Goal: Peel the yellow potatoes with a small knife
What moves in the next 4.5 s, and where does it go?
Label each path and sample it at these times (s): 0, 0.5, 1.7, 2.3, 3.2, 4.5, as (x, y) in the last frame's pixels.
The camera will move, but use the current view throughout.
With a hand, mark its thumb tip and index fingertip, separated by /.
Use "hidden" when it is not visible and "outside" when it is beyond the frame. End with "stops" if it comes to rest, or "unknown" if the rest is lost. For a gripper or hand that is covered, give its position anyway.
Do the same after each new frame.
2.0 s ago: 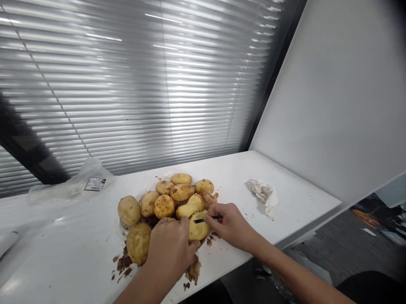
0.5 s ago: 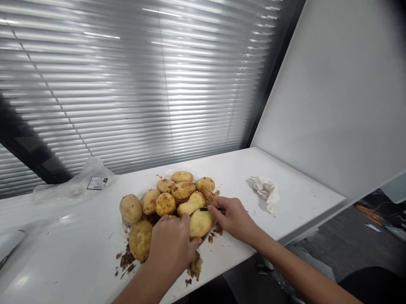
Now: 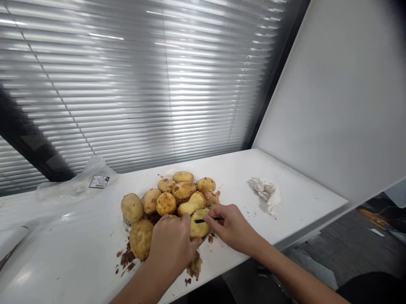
small black knife: (209, 220) (215, 216) (210, 216) (208, 214) (210, 218) (212, 208)
right hand: (210, 215)/(216, 226) (211, 213)/(216, 224) (209, 215)/(213, 223) (209, 214)/(215, 221) (207, 217)/(214, 225) (208, 209)/(217, 217)

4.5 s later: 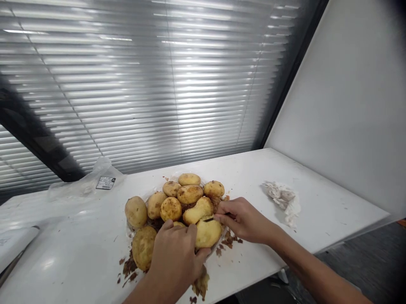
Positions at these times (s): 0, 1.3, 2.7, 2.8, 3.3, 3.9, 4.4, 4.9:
small black knife: (218, 217) (214, 226) (220, 218) (219, 216) (225, 226) (216, 227) (224, 223) (218, 222)
right hand: (214, 219)/(224, 228) (217, 222)/(229, 230) (220, 212)/(232, 224) (220, 214)/(230, 226) (226, 224)/(228, 236) (220, 222)/(221, 232) (219, 227)/(222, 241) (216, 222)/(222, 238)

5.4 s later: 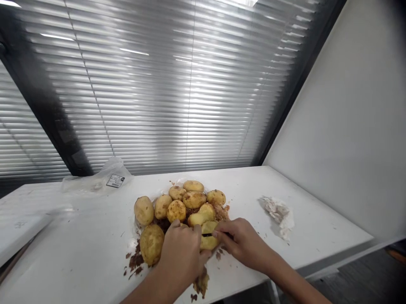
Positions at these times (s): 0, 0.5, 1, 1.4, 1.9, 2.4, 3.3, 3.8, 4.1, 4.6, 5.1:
small black knife: (215, 235) (224, 222) (220, 222) (223, 224) (221, 221) (223, 223) (220, 225) (218, 236) (217, 236) (223, 223) (221, 227)
right hand: (218, 228)/(227, 244) (222, 224)/(231, 236) (220, 224)/(228, 236) (219, 224)/(228, 238) (219, 223)/(228, 238) (220, 221)/(231, 236) (220, 226)/(228, 240) (220, 231)/(229, 245) (218, 229)/(227, 241) (220, 224)/(229, 236) (220, 226)/(230, 239)

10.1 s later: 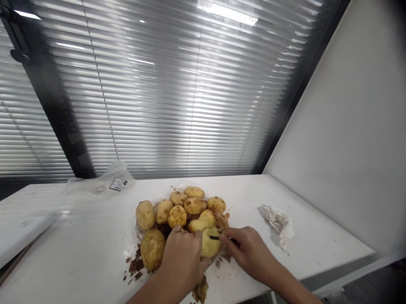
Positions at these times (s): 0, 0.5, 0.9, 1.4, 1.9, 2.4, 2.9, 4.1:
small black knife: (223, 239) (225, 233) (224, 237) (227, 232) (218, 235) (224, 228) (221, 235) (222, 237)
right hand: (222, 234)/(227, 250) (222, 232)/(230, 247) (226, 232)/(237, 245) (228, 230)/(236, 233) (225, 230)/(233, 236) (226, 228)/(232, 235) (225, 230)/(234, 237) (224, 228)/(233, 240)

